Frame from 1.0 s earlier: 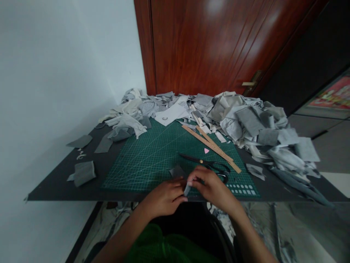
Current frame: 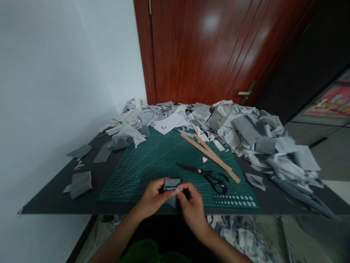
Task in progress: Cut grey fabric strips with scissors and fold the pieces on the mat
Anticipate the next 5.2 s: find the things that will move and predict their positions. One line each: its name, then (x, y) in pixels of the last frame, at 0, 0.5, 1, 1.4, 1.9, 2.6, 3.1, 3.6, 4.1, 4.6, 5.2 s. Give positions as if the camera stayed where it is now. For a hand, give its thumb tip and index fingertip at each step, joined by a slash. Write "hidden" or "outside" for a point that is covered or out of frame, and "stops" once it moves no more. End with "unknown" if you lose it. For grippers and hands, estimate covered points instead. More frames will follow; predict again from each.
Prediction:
grey fabric piece: (172, 188) (175, 189) (176, 182) (179, 184) (177, 181) (177, 182) (176, 179) (178, 183) (179, 178) (178, 174) (174, 173)
left hand: (178, 191)/(177, 189) (182, 185)/(178, 192) (180, 176)/(182, 176) (182, 182)/(179, 185) (176, 172)/(175, 183) (181, 177)/(180, 183) (176, 174)/(174, 185) (178, 175)/(176, 184) (178, 175)/(176, 183) (173, 170)/(172, 181) (161, 173)/(171, 172)
right hand: (179, 190)/(177, 192) (183, 187)/(180, 190) (179, 174)/(179, 175) (180, 174)/(181, 175) (180, 174)/(182, 174) (180, 174)/(181, 175) (180, 174)/(180, 169) (179, 174)/(176, 172) (185, 169)/(184, 174) (187, 169)/(185, 173) (184, 176)/(177, 177)

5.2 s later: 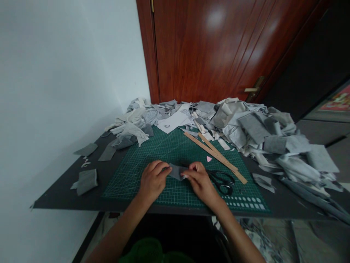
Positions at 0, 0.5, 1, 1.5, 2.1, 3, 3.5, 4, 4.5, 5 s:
grey fabric piece: (177, 172) (180, 177) (186, 181) (186, 182) (183, 181) (181, 181) (180, 177) (178, 177) (183, 180) (184, 180)
left hand: (164, 171)/(173, 171) (177, 185)/(183, 174) (191, 209)/(189, 176) (190, 200)/(189, 177) (177, 185)/(187, 183) (178, 184)/(182, 188) (172, 179)/(178, 183) (169, 174)/(174, 178) (182, 191)/(188, 177) (180, 192)/(188, 180)
right hand: (187, 174)/(180, 176) (191, 181)/(181, 184) (198, 187)/(187, 184) (196, 180)/(187, 176) (194, 186)/(187, 188) (185, 187)/(182, 190) (191, 189)/(179, 190) (195, 192)/(180, 192) (202, 202)/(179, 193) (200, 206)/(187, 183)

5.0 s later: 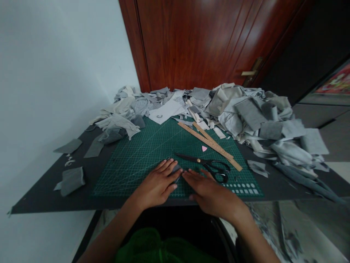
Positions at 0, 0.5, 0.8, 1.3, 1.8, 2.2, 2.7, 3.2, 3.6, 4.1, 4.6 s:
grey fabric piece: (178, 172) (178, 172) (175, 174) (178, 176) (177, 175) (173, 174) (174, 174) (171, 168) (171, 170) (174, 171) (175, 167)
left hand: (174, 185)/(183, 172) (176, 185)/(183, 172) (182, 186)/(180, 167) (191, 199)/(177, 167) (188, 197)/(174, 165) (177, 188)/(169, 164) (185, 194)/(173, 162) (191, 201)/(176, 174) (176, 183)/(176, 173) (183, 198)/(179, 180) (189, 215)/(181, 174)
right hand: (195, 197)/(182, 175) (195, 179)/(183, 171) (188, 182)/(175, 174) (189, 186)/(176, 169) (188, 184)/(177, 168) (179, 185)/(172, 171) (181, 179)/(172, 169) (181, 174)/(176, 166) (182, 173)/(175, 164) (182, 171)/(175, 165) (184, 169)/(177, 162)

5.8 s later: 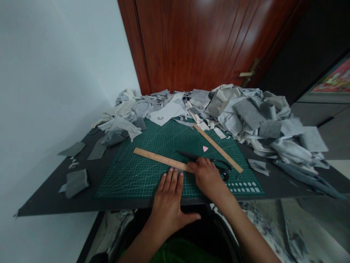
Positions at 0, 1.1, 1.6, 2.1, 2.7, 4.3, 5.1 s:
black scissors: (208, 161) (208, 161) (208, 161) (208, 161) (208, 161) (208, 161) (208, 152)
left hand: (198, 217)/(183, 174) (196, 215)/(183, 174) (195, 217)/(183, 173) (195, 217)/(183, 173) (201, 205)/(182, 174) (198, 209)/(185, 167) (198, 208)/(185, 166)
right hand: (197, 169)/(189, 164) (200, 175)/(187, 168) (195, 176)/(186, 169) (198, 176)/(184, 170) (196, 174)/(184, 171) (197, 169)/(191, 166) (214, 156)/(209, 151)

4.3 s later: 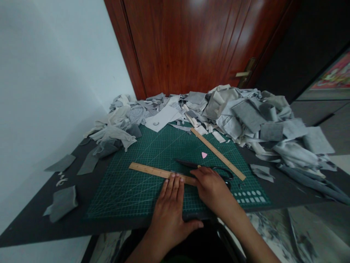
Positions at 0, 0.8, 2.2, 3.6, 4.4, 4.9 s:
wooden ruler: (171, 175) (169, 175) (169, 176) (170, 188) stops
wooden ruler: (218, 153) (218, 153) (198, 155) (169, 179) (172, 179) (172, 180)
black scissors: (206, 168) (208, 159) (244, 160) stops
left hand: (200, 225)/(184, 179) (200, 224)/(184, 178) (202, 226)/(183, 179) (190, 225)/(181, 199) stops
right hand: (197, 179)/(191, 175) (215, 164)/(209, 159) (214, 163)/(208, 161) (185, 188)/(177, 183) (186, 190)/(180, 183) (181, 191)/(174, 186)

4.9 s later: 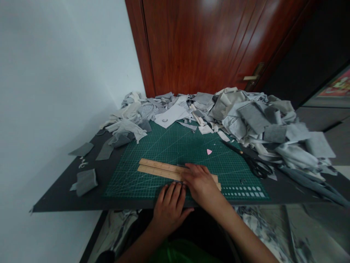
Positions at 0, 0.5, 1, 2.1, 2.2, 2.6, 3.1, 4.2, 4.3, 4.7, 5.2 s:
left hand: (193, 207)/(186, 188) (193, 208)/(185, 189) (192, 211)/(186, 195) (194, 208)/(187, 190) (194, 209)/(187, 190) (195, 207)/(187, 187) (195, 206)/(187, 185) (194, 205)/(185, 186) (194, 207)/(186, 187) (195, 210)/(188, 192) (197, 210)/(188, 190)

